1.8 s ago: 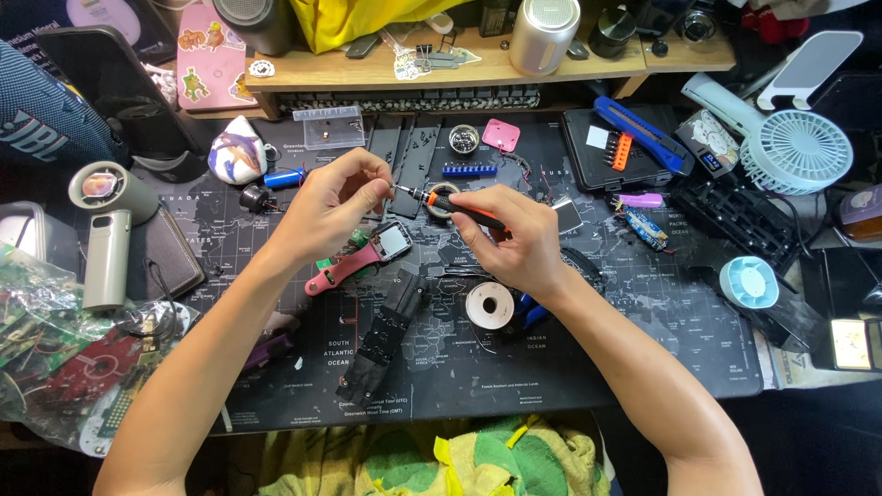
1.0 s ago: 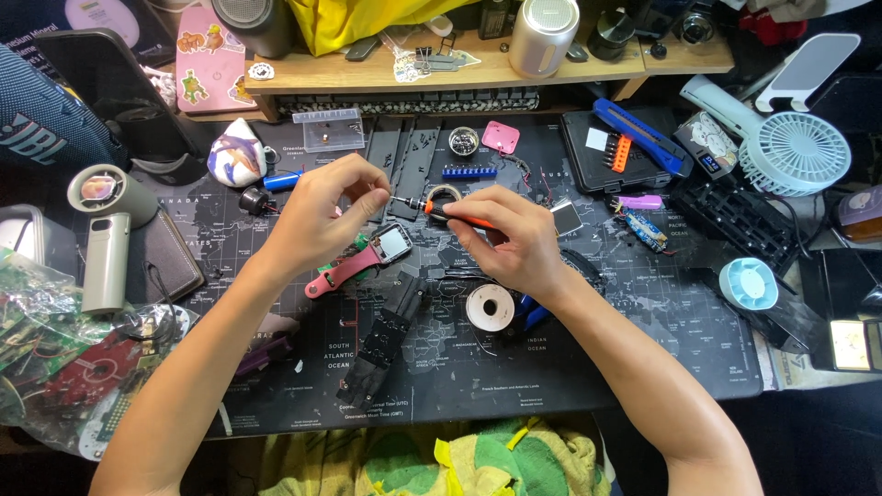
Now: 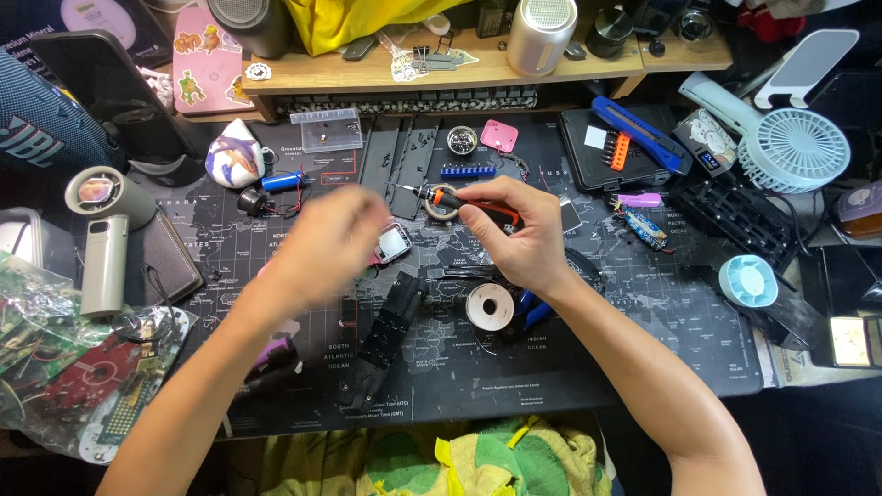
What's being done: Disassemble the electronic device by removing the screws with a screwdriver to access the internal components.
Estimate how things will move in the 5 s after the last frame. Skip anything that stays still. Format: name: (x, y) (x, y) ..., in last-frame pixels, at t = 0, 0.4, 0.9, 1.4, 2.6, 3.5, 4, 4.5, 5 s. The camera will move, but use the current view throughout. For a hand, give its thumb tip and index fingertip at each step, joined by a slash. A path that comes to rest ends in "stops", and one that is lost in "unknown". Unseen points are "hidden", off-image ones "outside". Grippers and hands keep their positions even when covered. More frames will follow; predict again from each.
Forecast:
black and orange screwdriver: (466, 205) (469, 199) (494, 198) (454, 289) (451, 291) (441, 301) stops
black plastic device body: (382, 340) (388, 326) (361, 266) (340, 276) (351, 273) (342, 274) (339, 274) (335, 272) (332, 272)
left hand: (381, 225)/(385, 218) (422, 307)/(399, 275) (393, 274)/(385, 226) (377, 280)/(359, 240) (380, 286)/(362, 245) (365, 278)/(348, 242) (362, 274)/(347, 241) stops
right hand: (459, 205)/(456, 194) (464, 199)/(462, 187) (485, 201)/(480, 189) (458, 296)/(453, 292) (453, 294)/(447, 298) (444, 302)/(434, 298) (434, 305)/(428, 287) (435, 303)/(433, 290) (431, 305)/(426, 283)

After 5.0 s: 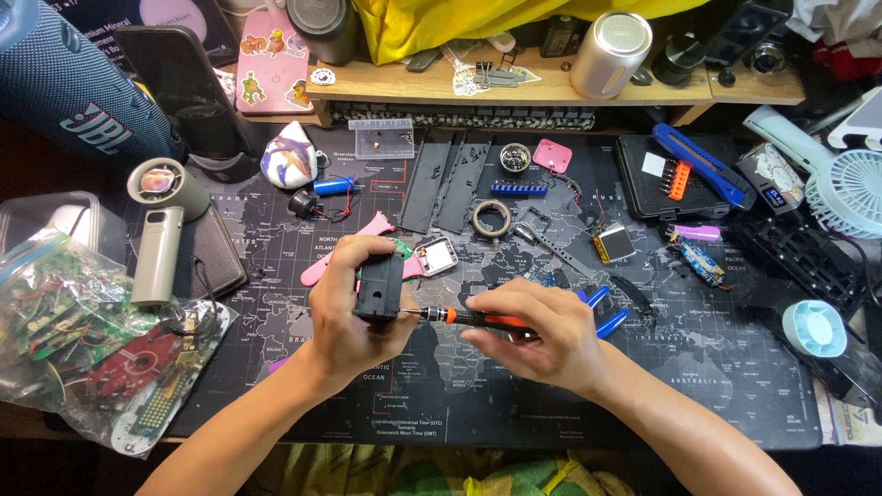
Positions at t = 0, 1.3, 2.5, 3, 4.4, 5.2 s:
black and orange screwdriver: (475, 318) (509, 302) (518, 302) (515, 302) (509, 300) (507, 300)
black plastic device body: (379, 287) (413, 305) (406, 289) stops
left hand: (399, 285)/(389, 252) (445, 324)/(429, 269) (446, 323)/(434, 305) (439, 323)/(427, 306) (431, 324)/(416, 303) (433, 322)/(411, 303)
right hand: (468, 325)/(465, 304) (494, 308)/(495, 295) (511, 312)/(512, 291) (508, 313)/(509, 289) (504, 311)/(509, 290) (498, 312)/(500, 292)

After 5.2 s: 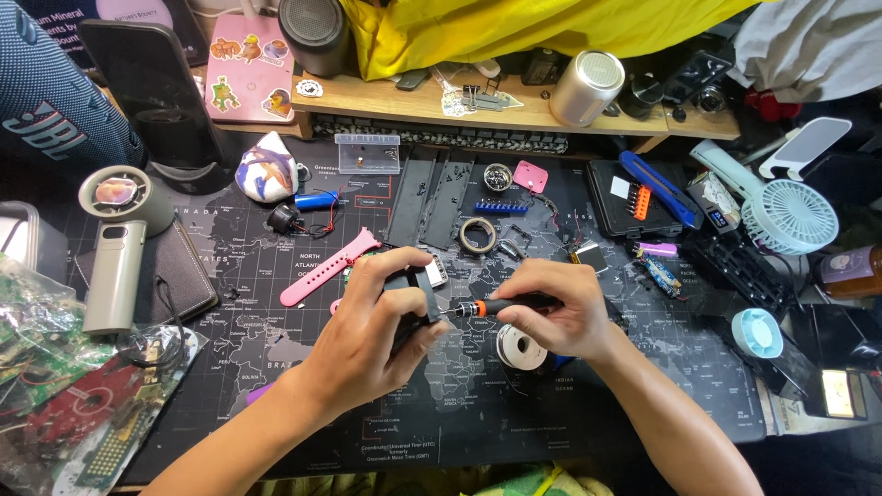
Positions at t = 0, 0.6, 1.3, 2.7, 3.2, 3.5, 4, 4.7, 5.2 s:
black and orange screwdriver: (506, 304) (494, 312) (495, 321) (488, 328) stops
left hand: (441, 328)/(419, 309) (420, 312)/(416, 294) (408, 307)/(408, 298) (416, 310)/(401, 301) (440, 324)/(403, 295) (430, 317)/(401, 300) (431, 319)/(401, 301) (437, 325)/(401, 294) (436, 326)/(399, 295)
right hand: (499, 317)/(497, 298) (482, 313)/(488, 306) (489, 319)/(490, 312) (489, 346)/(492, 318) (488, 345)/(496, 318) (482, 348)/(493, 315) (496, 346)/(497, 318) (480, 343)/(492, 313) (494, 343)/(498, 319)

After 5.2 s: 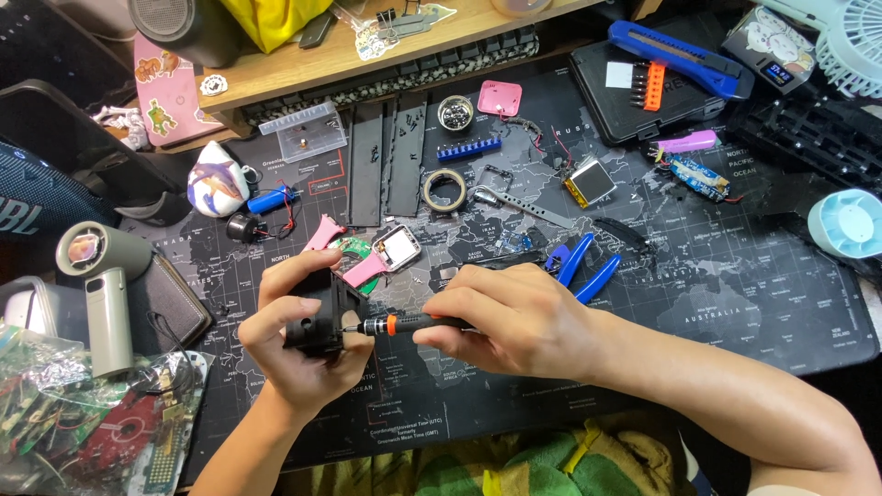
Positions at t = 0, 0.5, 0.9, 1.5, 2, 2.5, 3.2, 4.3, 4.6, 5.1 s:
black and orange screwdriver: (423, 324) (421, 325) (422, 322) (417, 327) (416, 326) (419, 317) (428, 312) (463, 202) (467, 192) (456, 204)
black plastic device body: (322, 313) (321, 317) (314, 317) (303, 321) (303, 322) (301, 319) (313, 321) (345, 322) (364, 322) (356, 347)
left hand: (366, 330)/(306, 311) (365, 335)/(308, 311) (362, 346)/(299, 308) (355, 333)/(296, 305) (336, 311)/(293, 298) (340, 310)/(296, 304) (350, 313)/(319, 316) (377, 338)/(314, 255) (395, 360)/(349, 277) (356, 374)/(327, 332)
right hand: (427, 341)/(435, 308) (420, 344)/(431, 310) (417, 333)/(429, 320) (425, 345)/(416, 317) (414, 329)/(415, 319) (415, 317)/(419, 324) (419, 306)/(434, 327) (464, 197)/(453, 199) (467, 189)/(457, 188) (457, 211)/(448, 187)

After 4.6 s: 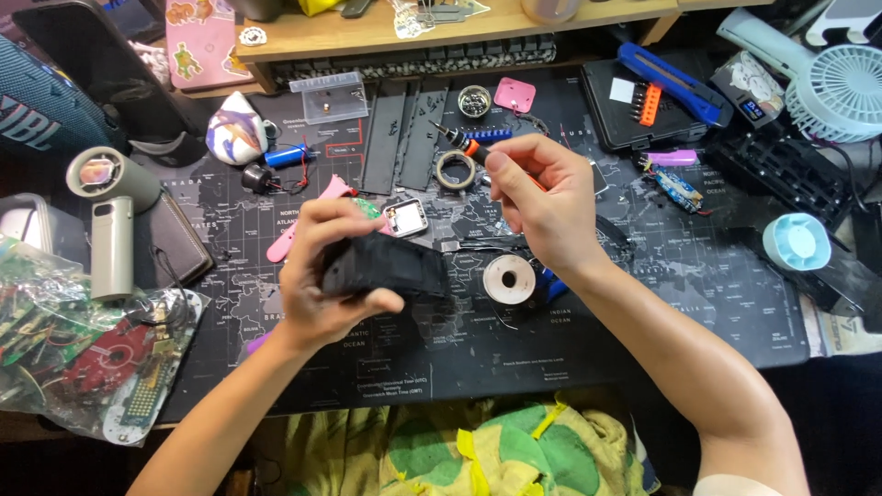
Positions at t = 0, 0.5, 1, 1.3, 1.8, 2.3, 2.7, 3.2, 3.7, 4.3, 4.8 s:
black and orange screwdriver: (493, 160) (481, 171) (471, 169) (418, 239) (415, 258) (418, 245) (424, 246) (430, 241) (428, 240) (427, 236) (429, 227)
black plastic device body: (383, 267) (362, 299) (364, 293) (358, 297) (355, 299) (361, 292) (374, 304) (388, 305) (387, 301) (389, 297) (388, 281)
left hand: (408, 305)/(374, 223) (358, 326)/(338, 279) (347, 329)/(347, 265) (315, 342)/(318, 278) (305, 341)/(307, 282) (311, 329)/(294, 261) (378, 349)/(331, 259) (397, 345)/(343, 270) (396, 341)/(345, 271) (398, 352)/(361, 262) (416, 325)/(371, 227)
right hand: (495, 157)/(484, 156) (482, 176)/(475, 154) (474, 180)/(452, 164) (416, 289)/(400, 261) (409, 317)/(391, 263) (421, 316)/(399, 257) (409, 362)/(396, 252) (423, 326)/(412, 259) (423, 326)/(409, 253) (423, 326)/(410, 250) (414, 319)/(407, 234)

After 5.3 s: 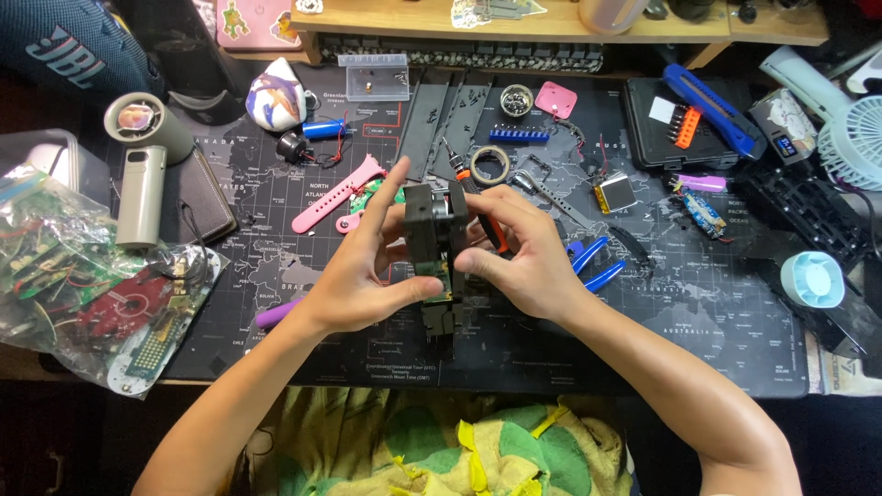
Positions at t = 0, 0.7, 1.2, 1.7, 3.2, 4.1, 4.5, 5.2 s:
black and orange screwdriver: (475, 200) (484, 214) (483, 211) (476, 213) (495, 213) (478, 228) (485, 237) (490, 232)
black plastic device body: (436, 252) (441, 262) (435, 264) (430, 264) (437, 255) (433, 277) (450, 284) (452, 280)
left hand: (445, 288)/(405, 162) (439, 266)/(423, 172) (429, 259)/(420, 169) (422, 266)/(414, 181) (422, 274)/(418, 257) (446, 305)/(425, 277) (449, 323)/(437, 269) (449, 315)/(455, 244)
right hand: (452, 257)/(454, 198) (455, 242)/(454, 204) (451, 253)/(456, 207) (440, 275)/(446, 215) (437, 292)/(468, 205) (448, 294)/(452, 216) (458, 311)/(461, 248) (463, 298)/(471, 247)

